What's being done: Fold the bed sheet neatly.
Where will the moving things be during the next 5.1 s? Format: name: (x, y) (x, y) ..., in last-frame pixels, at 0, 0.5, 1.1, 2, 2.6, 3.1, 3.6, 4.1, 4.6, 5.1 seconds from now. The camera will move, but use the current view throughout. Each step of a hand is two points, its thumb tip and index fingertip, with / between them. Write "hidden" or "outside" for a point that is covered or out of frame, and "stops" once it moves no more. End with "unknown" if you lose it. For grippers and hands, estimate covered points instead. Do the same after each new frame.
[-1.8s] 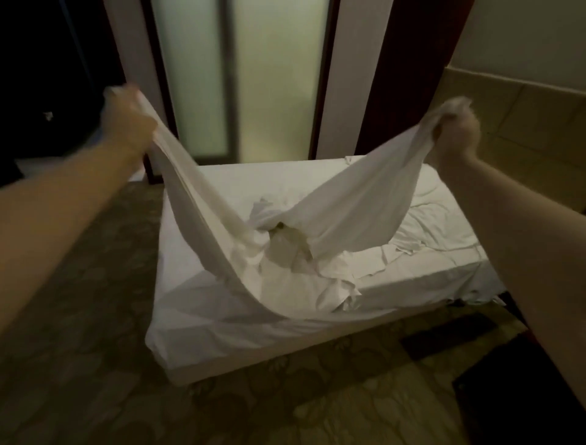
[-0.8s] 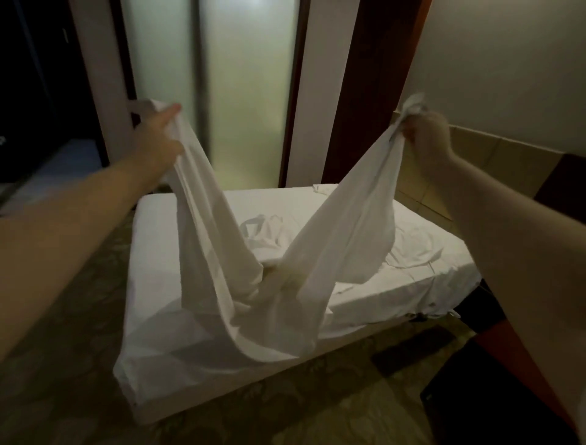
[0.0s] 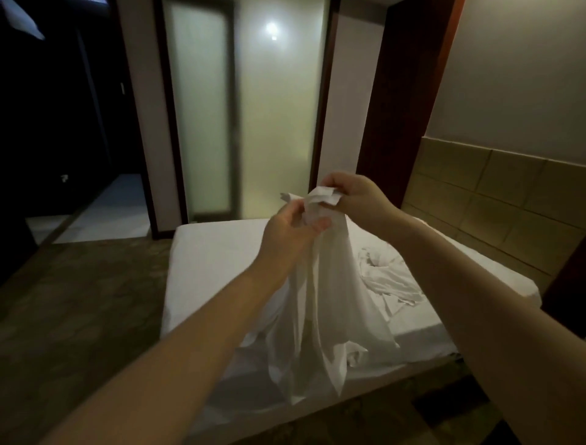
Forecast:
white bed sheet: (320, 298) (320, 316) (349, 298) (347, 293) (313, 236) (305, 200) (331, 184) (301, 196) (299, 180) (326, 144)
left hand: (329, 216)/(321, 202) (306, 262)/(307, 269) (333, 280)/(325, 281) (323, 258)/(327, 261) (299, 199)/(298, 200) (292, 204)/(285, 202) (306, 214)/(312, 210) (264, 164)/(268, 164) (244, 124)/(249, 127) (292, 42)/(295, 49)
right hand: (316, 200)/(317, 197) (296, 262)/(299, 264) (321, 269)/(322, 276) (318, 245)/(320, 258) (281, 150)/(294, 161) (289, 92)/(295, 102) (326, 101)/(330, 109) (356, 111)/(355, 117) (387, 86)/(385, 94) (442, 32)/(444, 29)

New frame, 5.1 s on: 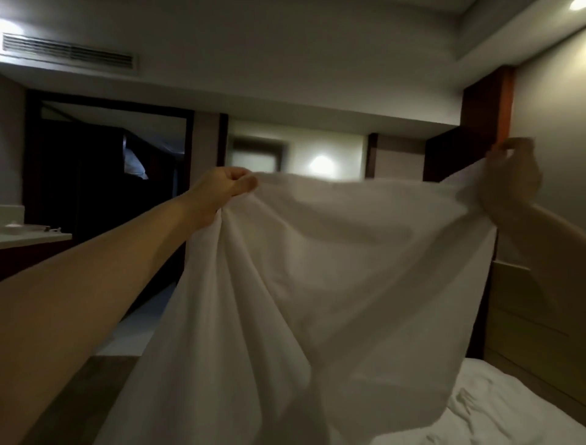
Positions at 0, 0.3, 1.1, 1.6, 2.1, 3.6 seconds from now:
white bed sheet: (316, 312) (332, 391) (321, 394) (337, 432) outside (338, 437)
left hand: (258, 177)/(263, 185) (329, 271)/(334, 272) (303, 348)/(296, 321) (341, 411)/(341, 383) outside (269, 357)/(266, 360)
right hand: (492, 153)/(494, 150) (349, 228)/(354, 224) (317, 276)/(322, 275) (334, 312)/(335, 311) (380, 313)/(383, 318) (351, 310)/(358, 315)

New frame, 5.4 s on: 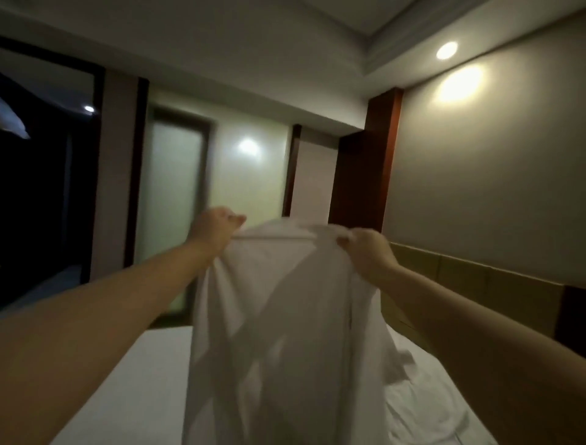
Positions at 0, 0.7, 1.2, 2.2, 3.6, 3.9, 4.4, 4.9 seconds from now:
white bed sheet: (288, 335) (301, 349) (310, 365) (270, 392) (269, 379) (280, 358) (292, 358) (276, 339)
left hand: (244, 218)/(238, 227) (258, 227)/(253, 238) (259, 248)/(274, 241) (304, 311)/(291, 288) (274, 257)/(283, 264) (277, 231)/(282, 234) (299, 242)/(302, 248) (259, 198)/(271, 209)
right hand: (336, 236)/(342, 247) (354, 256)/(354, 262) (352, 269)/(352, 275) (284, 284)/(281, 285) (280, 281)/(282, 281) (303, 307)/(296, 304) (321, 286)/(314, 287) (363, 332)/(357, 337)

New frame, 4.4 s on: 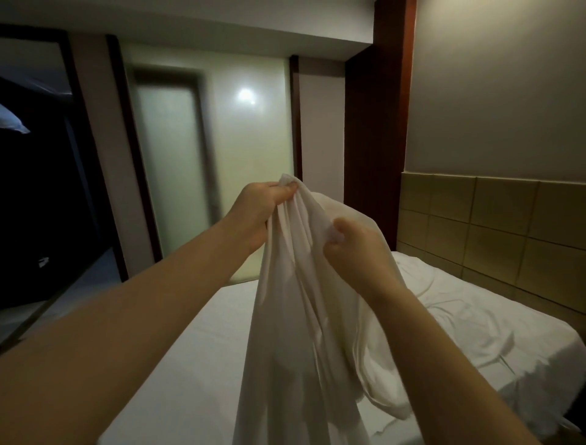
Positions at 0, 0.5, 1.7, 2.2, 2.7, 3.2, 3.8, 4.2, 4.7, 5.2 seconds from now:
white bed sheet: (307, 326) (288, 306) (281, 313) (269, 233) (269, 210) (273, 175) (283, 171) (252, 177) (259, 259) (265, 313)
left hand: (295, 184)/(300, 191) (231, 135)/(247, 145) (124, 149)/(136, 159) (91, 114)/(102, 121) (104, 97)/(116, 101) (96, 46)/(94, 70) (139, 86)/(144, 92) (178, 133)/(175, 130) (206, 239)/(202, 239) (233, 291)/(220, 283)
right hand: (331, 235)/(323, 237) (393, 281)/(386, 286) (416, 210)/(418, 210) (411, 86)/(406, 91) (421, 45)/(419, 59) (446, 19)/(446, 19) (381, 69)/(376, 61) (310, 124)/(304, 118) (296, 220)/(295, 218) (280, 285)/(282, 277)

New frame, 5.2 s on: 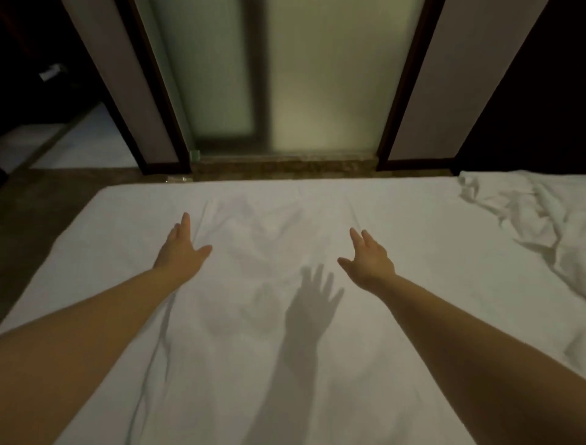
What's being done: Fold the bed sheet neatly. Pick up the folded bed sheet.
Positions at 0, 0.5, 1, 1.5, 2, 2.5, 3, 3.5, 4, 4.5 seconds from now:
white bed sheet: (284, 321) (284, 321) outside outside outside outside hidden hidden hidden hidden
left hand: (211, 243)/(184, 212) (172, 425)/(142, 396) outside outside unknown
right hand: (339, 255)/(353, 227) (364, 431)/(376, 397) outside outside unknown

